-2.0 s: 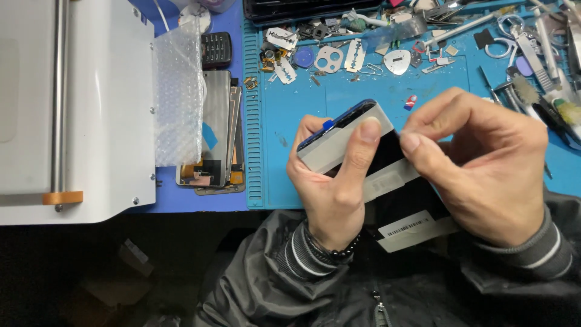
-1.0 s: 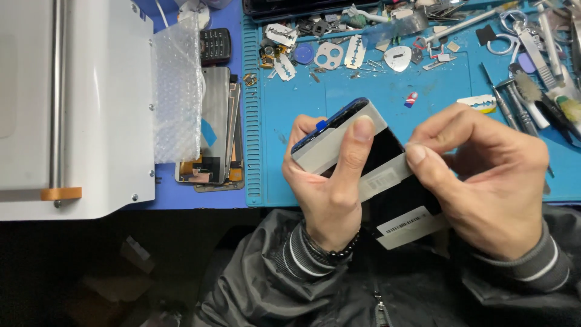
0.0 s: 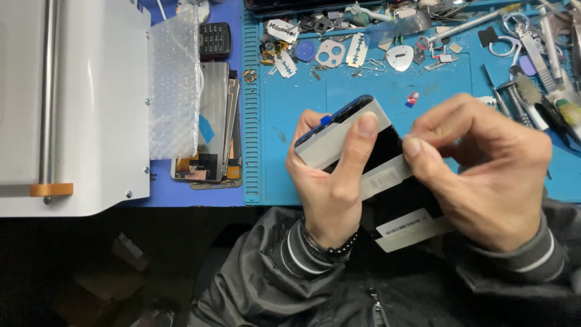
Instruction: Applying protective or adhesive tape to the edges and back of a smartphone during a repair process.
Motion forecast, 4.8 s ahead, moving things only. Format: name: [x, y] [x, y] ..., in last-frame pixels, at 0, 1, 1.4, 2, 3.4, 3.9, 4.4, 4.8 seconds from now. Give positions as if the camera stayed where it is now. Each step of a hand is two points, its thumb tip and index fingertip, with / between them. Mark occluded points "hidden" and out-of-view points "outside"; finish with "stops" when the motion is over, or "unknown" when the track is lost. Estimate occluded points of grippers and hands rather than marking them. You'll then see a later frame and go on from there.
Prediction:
blue smartphone wrapped in masking tape strips: [380, 177] [380, 176] [382, 185] [394, 223] [384, 258] [384, 255] stops
left hand: [370, 128]/[350, 136] [370, 124]/[355, 127] [377, 128]/[358, 137] [421, 179]/[410, 170] [402, 217]/[399, 230] stops
right hand: [407, 144]/[429, 154] [399, 137]/[420, 145] [403, 156]/[401, 126] [451, 166]/[438, 156] [423, 200]/[424, 204] [426, 199]/[437, 206] [427, 201]/[436, 205] [415, 203]/[427, 205]

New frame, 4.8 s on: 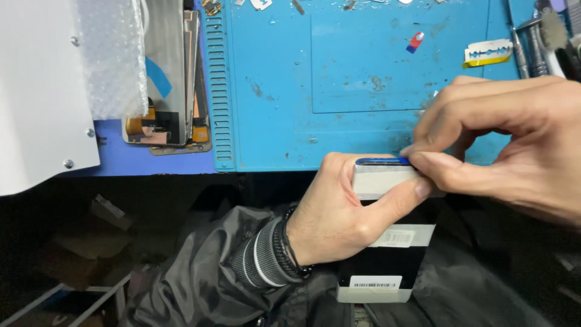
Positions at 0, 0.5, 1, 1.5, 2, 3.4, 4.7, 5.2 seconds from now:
blue smartphone wrapped in masking tape strips: [389, 233] [390, 234] [390, 236] [393, 238] [398, 238] [399, 239] [400, 248] [404, 248]
left hand: [418, 191]/[413, 206] [418, 188]/[409, 208] [421, 190]/[417, 206] [422, 189]/[409, 209] [427, 193]/[409, 215] [431, 197]/[431, 204] [436, 207]/[418, 225] [439, 209]/[432, 217]
right hand: [427, 170]/[442, 173] [427, 167]/[439, 171] [431, 170]/[445, 172] [431, 169]/[448, 169] [445, 175]/[452, 171] [451, 155]/[460, 176] [451, 178]/[464, 196] [399, 178]/[458, 181]

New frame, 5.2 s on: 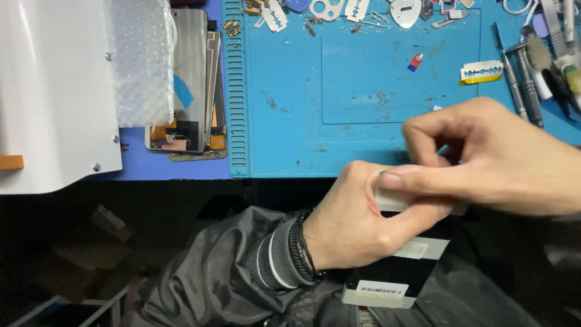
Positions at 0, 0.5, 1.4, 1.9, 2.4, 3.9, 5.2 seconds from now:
blue smartphone wrapped in masking tape strips: [404, 245] [390, 240] [391, 241] [396, 241] stops
left hand: [435, 208]/[429, 216] [424, 198]/[404, 218] [421, 201]/[407, 218] [426, 202]/[420, 211] [427, 200]/[415, 214] [427, 202]/[417, 218] [420, 200]/[407, 218]
right hand: [397, 182]/[451, 185] [419, 177]/[435, 182] [401, 171]/[417, 177] [406, 176]/[421, 181] [412, 173]/[433, 181] [407, 174]/[426, 181] [422, 179]/[441, 185]

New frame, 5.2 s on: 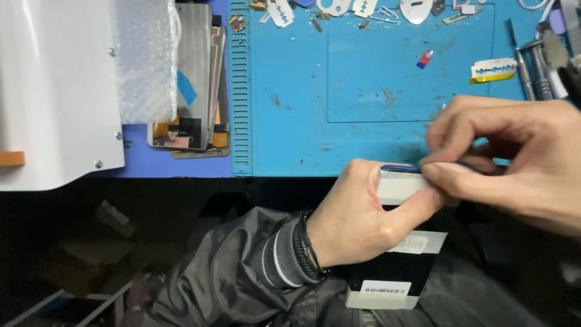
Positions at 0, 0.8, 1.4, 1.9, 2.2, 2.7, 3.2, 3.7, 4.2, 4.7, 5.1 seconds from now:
blue smartphone wrapped in masking tape strips: [403, 241] [403, 242] [399, 248] [406, 250] [405, 250] [422, 243] [450, 169] [436, 195] [407, 263] [411, 264] [397, 255]
left hand: [429, 200]/[415, 218] [429, 204]/[433, 193] [425, 206]/[418, 214] [437, 212]/[432, 217] [436, 212]/[433, 223] [448, 237]/[452, 220] [331, 144]/[393, 73] [369, 212]/[403, 161] [425, 226]/[441, 176] [440, 223]/[447, 206] [419, 208]/[438, 162]
right hand: [430, 179]/[449, 185] [406, 177]/[422, 179] [493, 173]/[501, 170] [468, 185]/[440, 190] [404, 182]/[458, 197] [485, 187]/[470, 178] unknown

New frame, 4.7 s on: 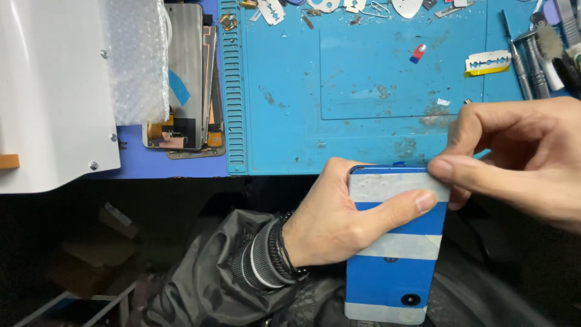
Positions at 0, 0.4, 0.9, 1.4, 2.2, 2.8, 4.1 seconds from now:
blue smartphone wrapped in masking tape strips: [394, 246] [382, 239] [386, 240] [394, 243] [402, 245] [394, 244] [395, 240]
left hand: [420, 203]/[429, 187] [402, 190]/[423, 146] [408, 194]/[418, 177] [418, 199]/[422, 182] [428, 199]/[437, 169] [417, 199]/[410, 205] [413, 196]/[413, 193]
right hand: [439, 170]/[455, 178] [457, 141]/[454, 127] [444, 160]/[437, 155] [431, 161]/[427, 152] [425, 167]/[418, 150] [411, 171]/[398, 156] [410, 167]/[396, 157]

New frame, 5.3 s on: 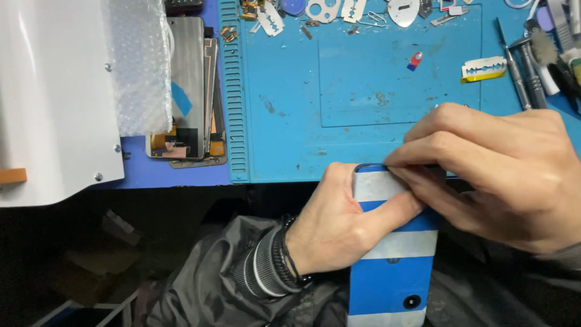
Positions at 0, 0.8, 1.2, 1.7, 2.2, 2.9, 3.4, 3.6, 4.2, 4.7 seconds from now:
blue smartphone wrapped in masking tape strips: [395, 245] [400, 248] [400, 247] [404, 249] [414, 252] [406, 246] [383, 191] [384, 163] [381, 144] [370, 142]
left hand: [415, 200]/[406, 203] [419, 204]/[426, 183] [418, 204]/[424, 184] [430, 211]/[432, 196] [434, 212]/[435, 207] [429, 205]/[432, 198] [381, 140]/[362, 134] [384, 107]/[369, 79] [384, 72]/[365, 69] [352, 66]/[340, 58]
right hand: [417, 174]/[409, 162] [448, 179]/[442, 163] [447, 171]/[438, 163] [443, 183]/[438, 169] [430, 184]/[440, 190] [444, 161]/[445, 174] [437, 160]/[418, 127] [416, 150]/[416, 134] [414, 128]/[410, 115] [400, 173]/[422, 154]

